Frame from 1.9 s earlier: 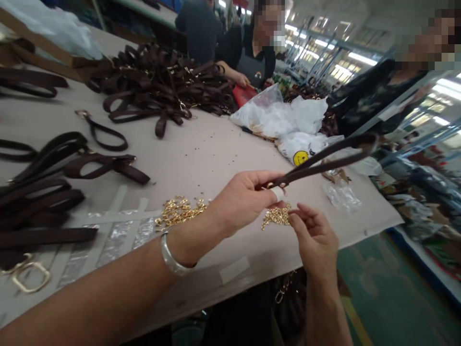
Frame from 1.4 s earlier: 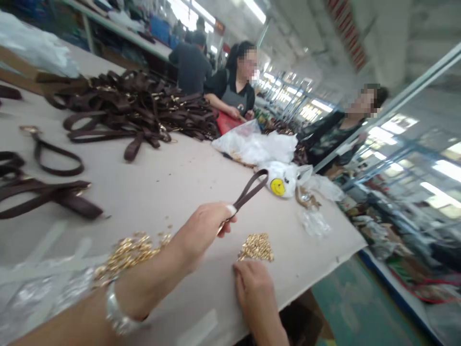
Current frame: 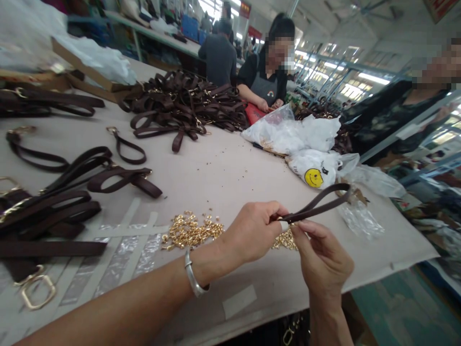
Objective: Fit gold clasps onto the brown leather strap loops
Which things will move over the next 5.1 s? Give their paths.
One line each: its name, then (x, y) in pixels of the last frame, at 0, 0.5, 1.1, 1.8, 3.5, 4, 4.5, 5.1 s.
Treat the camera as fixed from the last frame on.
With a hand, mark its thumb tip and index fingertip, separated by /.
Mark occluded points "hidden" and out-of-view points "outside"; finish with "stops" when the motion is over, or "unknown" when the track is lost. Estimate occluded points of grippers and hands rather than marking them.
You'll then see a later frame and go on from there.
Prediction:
brown leather strap loop with gold clasp: (316, 206) (318, 214) (318, 211) (324, 208) hidden hidden hidden hidden
brown leather strap loop with gold clasp: hidden hidden hidden hidden hidden hidden (37, 204) outside
left hand: (279, 227)/(293, 228) (279, 230)/(299, 233) (287, 232)/(299, 241) (282, 232)/(299, 233) unknown
right hand: (295, 230)/(299, 225) (298, 234)/(306, 232) (302, 238)/(296, 230) (302, 235)/(301, 230) unknown

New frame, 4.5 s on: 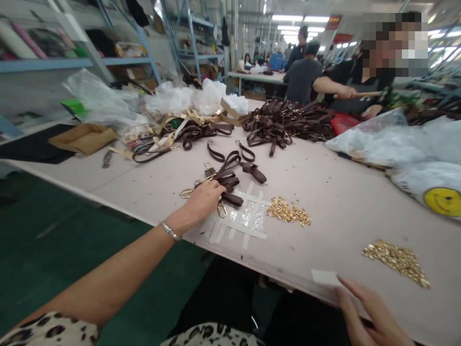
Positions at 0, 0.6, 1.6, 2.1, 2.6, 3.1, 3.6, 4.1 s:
brown leather strap loop with gold clasp: (226, 168) (217, 162) (275, 217) (274, 215) (298, 226) (330, 248) (308, 222) (304, 217)
left hand: (217, 195)/(226, 193) (206, 172)/(211, 167) (274, 235)/(281, 224) unknown
right hand: (328, 286)/(327, 271) (264, 227)/(266, 215) (277, 249)/(277, 246) (271, 249)/(275, 246) (282, 258)/(287, 241) (309, 260)/(307, 258) (368, 253)/(358, 246) (343, 244)/(343, 239)

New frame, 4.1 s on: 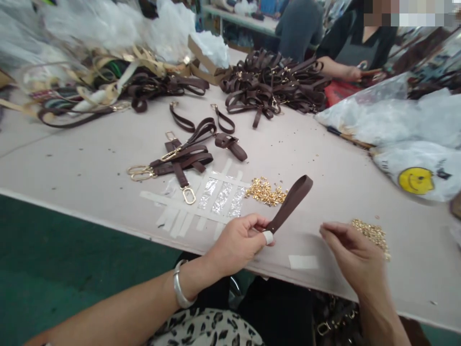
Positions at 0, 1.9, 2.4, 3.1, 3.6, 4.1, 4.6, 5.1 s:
brown leather strap loop with gold clasp: (179, 174) (179, 174) (179, 174) (174, 174) (168, 177) (160, 193) (246, 212) (254, 215)

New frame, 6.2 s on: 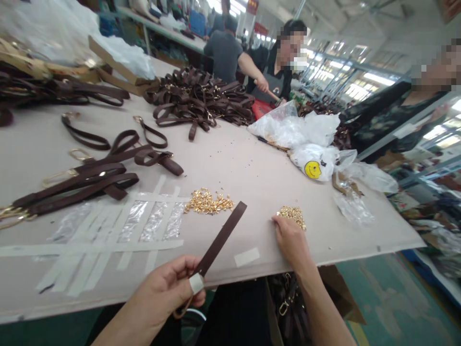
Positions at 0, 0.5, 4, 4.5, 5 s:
brown leather strap loop with gold clasp: (220, 240) (217, 228) hidden hidden hidden
brown leather strap loop with gold clasp: (85, 193) (85, 193) (75, 199) (75, 203) (75, 208)
left hand: (205, 278)/(204, 277) (203, 257)/(206, 255) (28, 225)/(47, 211) unknown

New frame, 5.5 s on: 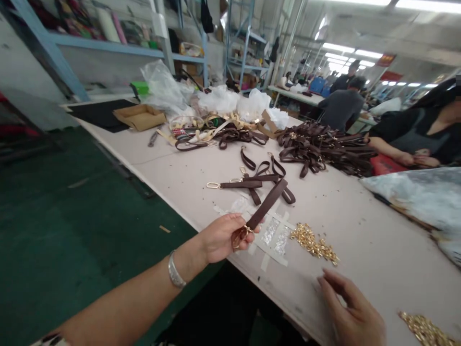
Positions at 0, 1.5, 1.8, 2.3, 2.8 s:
brown leather strap loop with gold clasp: (267, 205) (328, 268) (333, 269) (325, 266) (348, 267)
left hand: (254, 222)/(259, 226) (308, 296)/(299, 305) (320, 293)/(315, 311) (312, 288)/(306, 283) (325, 289)/(322, 283)
right hand: (321, 281)/(324, 273) (309, 306)/(319, 297) (356, 305)/(358, 299) (408, 311)/(395, 301) (356, 312)/(366, 309)

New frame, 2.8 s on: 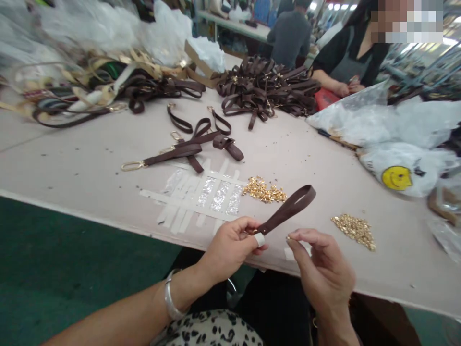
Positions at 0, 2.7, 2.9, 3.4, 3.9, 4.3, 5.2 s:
brown leather strap loop with gold clasp: (172, 155) (176, 155) (168, 153) (196, 177) (219, 183) (248, 193) (267, 214)
left hand: (267, 238)/(266, 232) (152, 166)/(156, 162) (146, 166)/(151, 161) (186, 208)/(192, 194) (210, 217)/(212, 209) (234, 229)/(240, 218) (248, 238)/(249, 226)
right hand: (295, 244)/(301, 239) (303, 260)/(302, 249) (258, 219)/(253, 213) (243, 197)/(243, 197) (246, 202)/(244, 200) (238, 229)/(240, 225) (298, 232)/(297, 227)

